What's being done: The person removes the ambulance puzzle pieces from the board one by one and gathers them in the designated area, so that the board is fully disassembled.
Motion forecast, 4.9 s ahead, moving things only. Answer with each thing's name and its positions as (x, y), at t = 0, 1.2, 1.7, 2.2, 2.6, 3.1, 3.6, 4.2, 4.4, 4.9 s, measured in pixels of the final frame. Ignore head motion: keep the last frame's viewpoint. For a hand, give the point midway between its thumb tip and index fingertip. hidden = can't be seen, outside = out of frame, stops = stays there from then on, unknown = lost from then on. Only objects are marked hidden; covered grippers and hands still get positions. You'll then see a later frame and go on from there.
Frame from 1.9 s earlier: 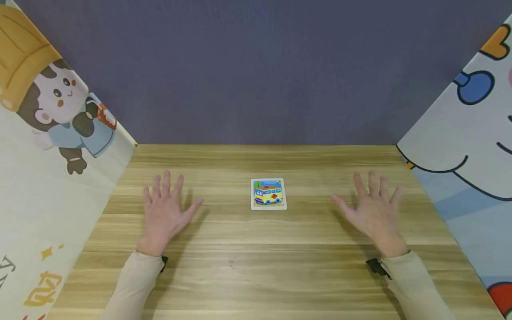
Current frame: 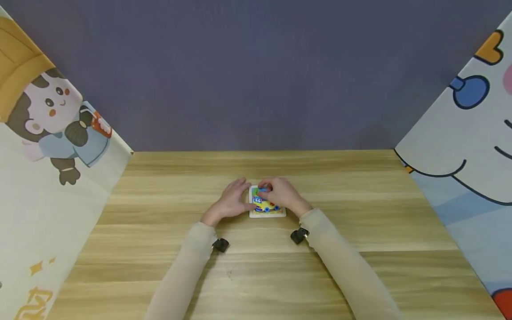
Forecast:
green tree puzzle piece: (256, 192) (257, 191) (257, 190) (256, 190) (257, 190) (257, 190) (261, 190) (269, 188) (274, 187) (289, 186)
right hand: (259, 192) (256, 195) (257, 195) (257, 193) (259, 190) (260, 190) (263, 189) (273, 187) (278, 186) (294, 184)

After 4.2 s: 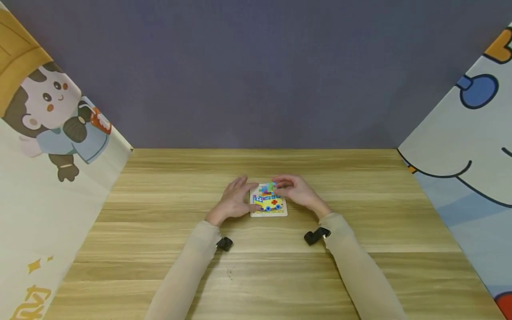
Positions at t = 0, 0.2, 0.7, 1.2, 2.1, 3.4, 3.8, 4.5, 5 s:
green tree puzzle piece: (270, 188) (276, 186) (291, 185) (306, 182) (320, 181) (321, 181) (321, 181) hidden hidden
right hand: (275, 186) (280, 185) (296, 184) (312, 182) (325, 180) (327, 180) (328, 180) (310, 180) (293, 183)

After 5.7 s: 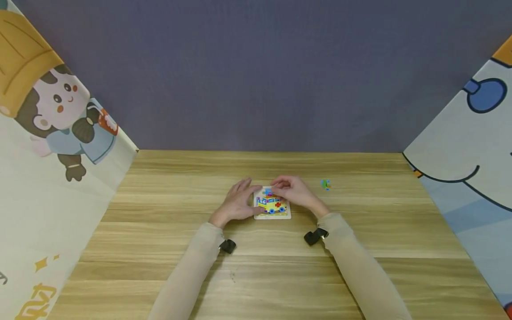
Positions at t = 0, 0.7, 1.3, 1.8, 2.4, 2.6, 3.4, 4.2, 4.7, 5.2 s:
blue sky puzzle piece with red siren: (269, 192) (270, 190) (271, 190) (272, 190) (271, 192) (273, 192) (279, 191) (283, 190) (283, 189) (292, 186)
right hand: (273, 189) (264, 194) (266, 194) (267, 192) (270, 193) (271, 195) (278, 192) (285, 193) (286, 192) (295, 189)

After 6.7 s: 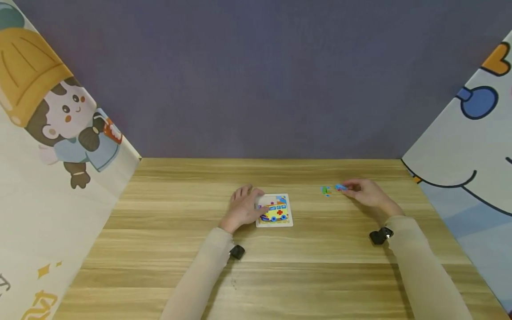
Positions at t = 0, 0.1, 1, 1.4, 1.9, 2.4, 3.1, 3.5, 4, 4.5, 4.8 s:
right hand: (345, 189) (344, 189) (343, 190) (344, 190) (345, 187) (335, 185) (300, 190) (285, 195) (281, 202) stops

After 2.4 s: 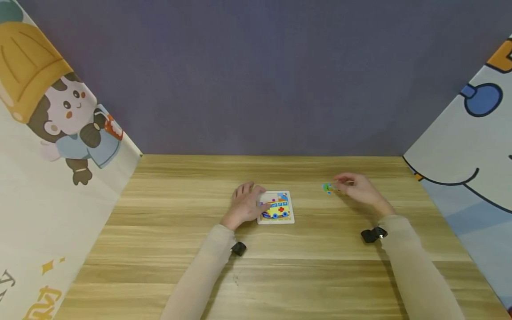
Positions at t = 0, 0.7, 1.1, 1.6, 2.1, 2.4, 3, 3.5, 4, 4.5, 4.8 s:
right hand: (337, 182) (302, 187) (286, 192) (283, 199) (282, 196) (281, 195) (281, 194) (281, 200) (287, 200) stops

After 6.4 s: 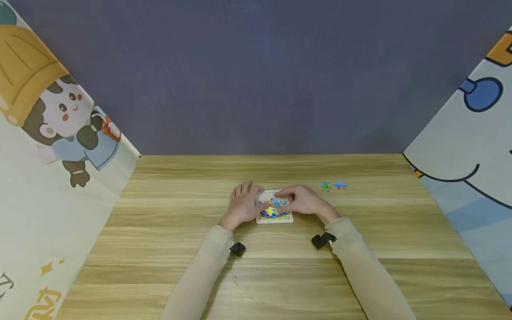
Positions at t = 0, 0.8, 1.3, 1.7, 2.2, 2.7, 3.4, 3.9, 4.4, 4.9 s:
blue and orange corner puzzle piece: (277, 204) (279, 199) (281, 197) (281, 197) (283, 197) (291, 194) (314, 189) (336, 184) (353, 183) (355, 184)
right hand: (278, 205) (280, 201) (283, 200) (284, 199) (286, 198) (295, 194) (319, 187) (344, 180) (359, 181) (361, 182)

